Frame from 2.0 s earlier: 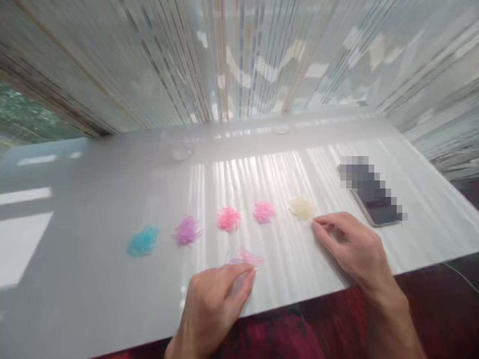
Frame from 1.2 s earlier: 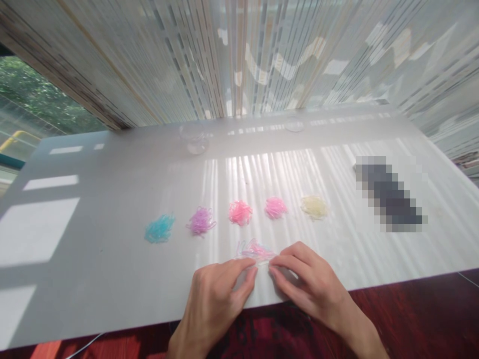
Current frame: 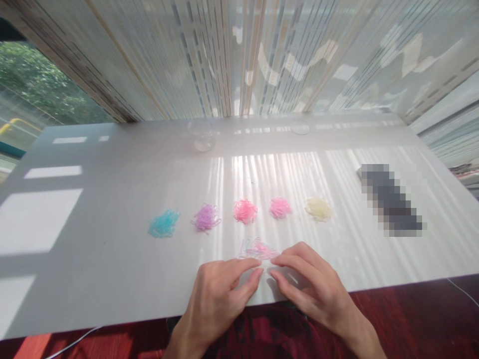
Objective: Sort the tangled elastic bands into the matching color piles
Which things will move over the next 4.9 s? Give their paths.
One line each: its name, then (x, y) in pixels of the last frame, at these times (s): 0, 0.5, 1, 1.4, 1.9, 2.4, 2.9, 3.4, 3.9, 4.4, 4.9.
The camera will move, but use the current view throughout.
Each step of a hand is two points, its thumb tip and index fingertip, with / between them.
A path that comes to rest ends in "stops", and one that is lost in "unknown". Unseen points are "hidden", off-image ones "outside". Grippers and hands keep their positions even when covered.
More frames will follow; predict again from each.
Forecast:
yellow elastic band: (266, 263) (269, 264) (273, 264) (276, 263) (286, 259) (325, 217) hidden hidden hidden hidden hidden
left hand: (258, 270)/(260, 268) (259, 270)/(263, 269) (263, 270)/(268, 271) (267, 269)/(271, 269) (270, 269)/(274, 264) (256, 264)/(260, 260) (243, 264)/(246, 258) (237, 260)/(239, 253) (239, 263)/(244, 262) (243, 262)/(245, 259) (243, 262)/(247, 261)
right hand: (279, 272)/(272, 264) (281, 270)/(275, 270) (284, 269)/(278, 270) (288, 268)/(281, 267) (302, 263)/(295, 263) (334, 222)/(332, 221) (324, 233)/(322, 233) (265, 266)/(257, 266) (260, 263)/(254, 260) (263, 261)/(255, 260) (265, 260)/(258, 260)

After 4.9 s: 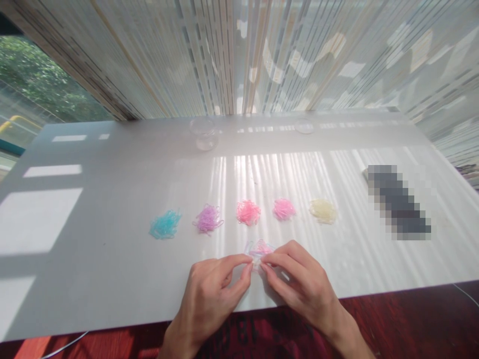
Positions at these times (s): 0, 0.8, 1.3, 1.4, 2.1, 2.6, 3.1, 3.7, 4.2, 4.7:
yellow elastic band: (257, 261) (329, 219) hidden hidden hidden hidden hidden hidden hidden hidden
pink elastic band: hidden hidden hidden hidden (251, 267) (250, 269) (253, 269) (268, 258) (278, 241) (285, 207)
left hand: (246, 265)/(250, 264) (245, 263)/(246, 263) (243, 268)/(244, 264) (242, 269)/(244, 263) (243, 273)/(246, 274) (240, 271)/(245, 277) (242, 272)/(247, 276) (258, 259)/(258, 260) (266, 242)/(266, 243) (274, 209)/(277, 214)
right hand: (268, 264)/(261, 264) (337, 225)/(336, 223) (331, 231)/(330, 230) (320, 240)/(317, 240) (264, 269)/(256, 266) (262, 273)/(256, 275) (265, 274)/(259, 279) (280, 261)/(273, 261) (298, 245)/(292, 243) (301, 243)/(297, 242)

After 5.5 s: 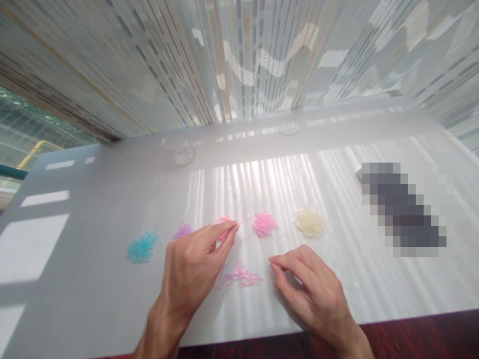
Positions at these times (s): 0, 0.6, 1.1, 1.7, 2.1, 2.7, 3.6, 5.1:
pink elastic band: (245, 222) (218, 231) hidden hidden hidden hidden hidden hidden
yellow elastic band: hidden hidden hidden (224, 293) (223, 295) (244, 287) (313, 234) hidden
left hand: (231, 229)/(234, 228) (204, 236)/(209, 235) (206, 289)/(212, 282) (212, 298)/(217, 303) (212, 302)/(221, 306) (226, 294)/(229, 292) (212, 275)/(213, 274) (207, 306)/(209, 304)
right hand: (279, 266)/(271, 266) (276, 263)/(271, 263) (263, 280)/(255, 278) (238, 296)/(227, 292) (238, 298)/(226, 293) (265, 288)/(255, 286) (323, 240)/(322, 238) (230, 306)/(218, 307)

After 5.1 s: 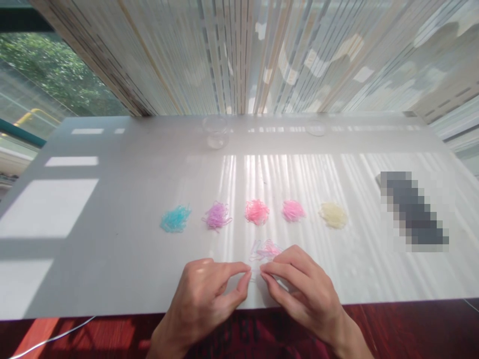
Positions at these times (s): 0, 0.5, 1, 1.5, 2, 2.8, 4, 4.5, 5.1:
pink elastic band: (255, 269) (276, 230) (262, 212) (297, 215) hidden hidden hidden hidden hidden
pink elastic band: hidden hidden hidden hidden hidden hidden (260, 288) (257, 292) (265, 278)
left hand: (247, 272)/(248, 271) (267, 234)/(268, 234) (252, 216)/(251, 218) (286, 218)/(286, 222) (243, 220)/(242, 219) (215, 251)/(216, 244) (247, 292)/(253, 291) (246, 298)/(254, 294) (258, 282)/(262, 277)
right hand: (269, 274)/(262, 272) (306, 250)/(301, 247) (317, 245)/(311, 243) (318, 246)/(312, 245) (317, 245)/(311, 246) (308, 246)/(305, 248) (269, 291)/(264, 287) (263, 294)/(261, 299) (271, 282)/(264, 282)

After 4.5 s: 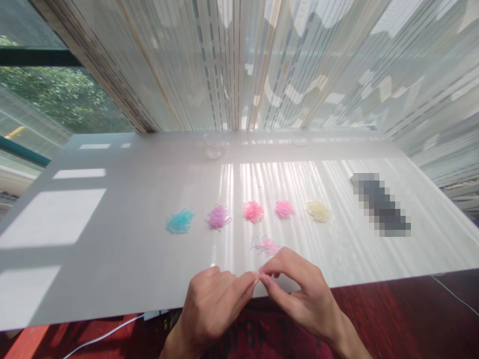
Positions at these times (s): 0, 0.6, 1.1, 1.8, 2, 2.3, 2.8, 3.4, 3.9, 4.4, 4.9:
pink elastic band: (258, 274) (264, 265) (265, 262) (264, 254) (258, 219) (254, 211) (282, 207) (287, 203) hidden hidden hidden
pink elastic band: hidden hidden hidden hidden hidden hidden hidden hidden hidden (255, 244) (262, 257)
left hand: (249, 281)/(255, 277) (258, 269)/(261, 265) (256, 267)/(260, 267) (254, 259)/(258, 258) (251, 226)/(251, 223) (247, 216)/(248, 215) (272, 212)/(275, 213) (279, 208)/(281, 209) (251, 250)/(251, 246) (241, 245)/(246, 251) (254, 262)/(257, 264)
right hand: (263, 275)/(262, 279) (269, 267)/(264, 265) (271, 267)/(266, 267) (274, 261)/(270, 257) (285, 255)/(279, 254) (284, 259)/(280, 256) (294, 259)/(294, 253) (317, 251)/(314, 248) (302, 248)/(298, 249) (292, 248)/(286, 249) (269, 259)/(266, 257)

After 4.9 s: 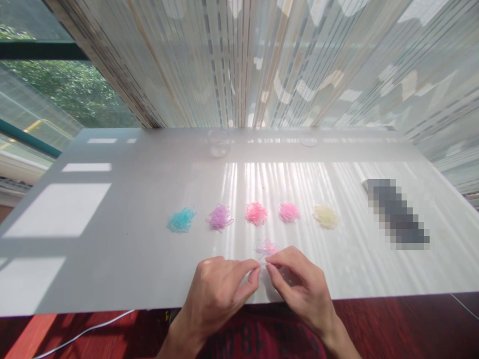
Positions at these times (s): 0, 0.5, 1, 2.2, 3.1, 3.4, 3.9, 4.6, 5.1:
pink elastic band: (263, 263) (263, 262) (294, 210) hidden hidden hidden hidden hidden hidden
purple elastic band: hidden hidden hidden (258, 256) (216, 216) (217, 216) hidden hidden hidden
left hand: (254, 268)/(257, 270) (251, 269)/(254, 265) (252, 262)/(258, 263) (244, 259)/(246, 258) (208, 222)/(210, 216) (208, 222)/(209, 217) (213, 237)/(214, 228) (255, 252)/(258, 256) (256, 250)/(257, 250)
right hand: (270, 266)/(267, 263) (277, 265)/(272, 265) (302, 211)/(300, 213) (275, 262)/(267, 253) (286, 250)/(280, 251) (286, 251)/(280, 252) (286, 250)/(280, 252) (282, 259)/(276, 250) (280, 258)/(274, 249)

